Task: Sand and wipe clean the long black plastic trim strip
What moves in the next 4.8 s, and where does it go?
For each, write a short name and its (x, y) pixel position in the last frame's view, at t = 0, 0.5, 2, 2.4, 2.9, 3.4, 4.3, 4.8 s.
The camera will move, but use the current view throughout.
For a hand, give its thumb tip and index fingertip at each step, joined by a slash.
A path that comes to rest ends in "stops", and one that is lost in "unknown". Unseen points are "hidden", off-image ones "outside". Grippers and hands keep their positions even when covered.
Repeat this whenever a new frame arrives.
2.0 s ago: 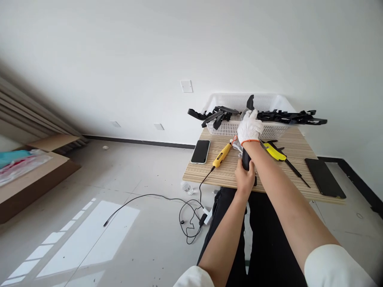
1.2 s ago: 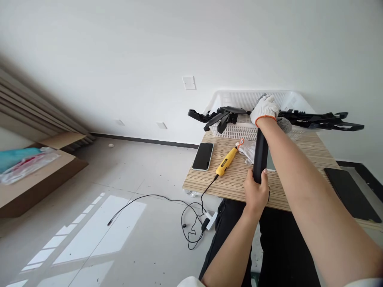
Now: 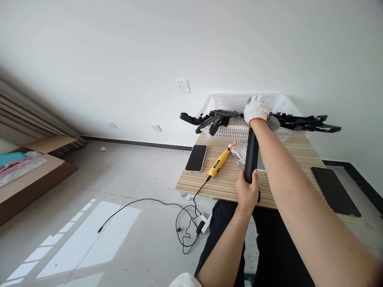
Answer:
long black plastic trim strip: (253, 141) (253, 143) (253, 141) (252, 141) (250, 139) (245, 137) stops
gray wiping cloth: (266, 116) (263, 120) (247, 137) (247, 139) (246, 138) (243, 136) (244, 140) (245, 141)
left hand: (255, 169)/(254, 177) (255, 171)/(252, 180) (257, 178)/(254, 178) (255, 177)/(253, 175) (253, 174)/(252, 176) (249, 171)/(247, 179) (252, 175)/(251, 170) (245, 174)/(247, 182)
right hand: (248, 105)/(255, 97) (247, 113)/(251, 104) (242, 141)/(245, 129) (242, 142)/(246, 129) (240, 142)/(242, 132) (237, 139)/(237, 133) (232, 148)/(240, 132) (230, 149)/(237, 135)

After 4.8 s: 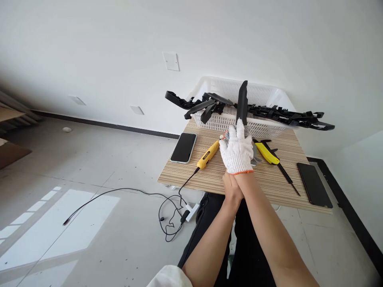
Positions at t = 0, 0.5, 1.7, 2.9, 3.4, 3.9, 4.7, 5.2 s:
gray wiping cloth: (239, 134) (235, 137) (247, 135) (245, 117) (241, 100) (243, 92) (244, 112) (248, 155)
right hand: (223, 141)/(231, 127) (224, 141)/(230, 125) (231, 134)/(239, 120) (232, 116)/(239, 101) (233, 103)/(243, 91) (237, 88)/(241, 86) (237, 110)/(241, 101) (233, 157)/(238, 148)

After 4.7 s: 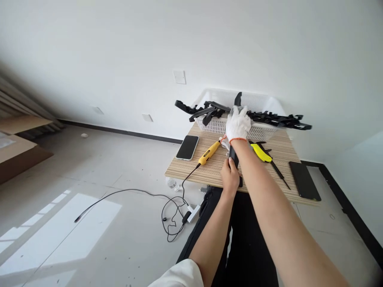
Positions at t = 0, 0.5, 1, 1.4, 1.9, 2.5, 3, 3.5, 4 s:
gray wiping cloth: (238, 116) (242, 151) (240, 147) (234, 139) (241, 119) (244, 114) (232, 118) (232, 133) (233, 116)
right hand: (232, 114)/(236, 107) (229, 153)/(234, 146) (230, 144)/(234, 135) (228, 136)/(235, 124) (235, 119)/(242, 108) (242, 107)/(248, 107) (227, 118)/(233, 108) (226, 133)/(230, 124) (227, 118)/(234, 106)

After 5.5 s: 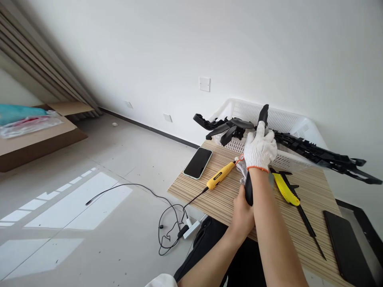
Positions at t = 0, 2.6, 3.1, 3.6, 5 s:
long black plastic trim strip: (256, 155) hidden hidden (248, 143) (249, 150)
gray wiping cloth: (259, 136) (254, 152) (256, 142) (259, 139) (270, 139)
right hand: (251, 133)/(262, 121) (240, 175)/(246, 156) (237, 149)/(249, 134) (233, 145)/(248, 124) (245, 127)/(256, 114)

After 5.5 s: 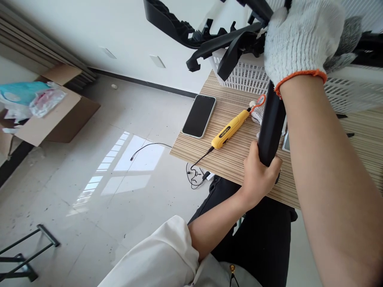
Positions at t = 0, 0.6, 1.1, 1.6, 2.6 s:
long black plastic trim strip: (279, 79) (282, 76) (279, 72) (283, 91) (285, 71)
gray wiping cloth: (335, 38) outside (290, 68) (286, 155) (263, 129)
left hand: (278, 155)/(268, 155) (276, 159)/(270, 155) (290, 161)/(276, 141) (272, 157)/(273, 149) (286, 157)/(275, 140)
right hand: outside/(293, 10) outside (267, 96)/(272, 84) (255, 167)/(262, 159) (260, 107)/(258, 99)

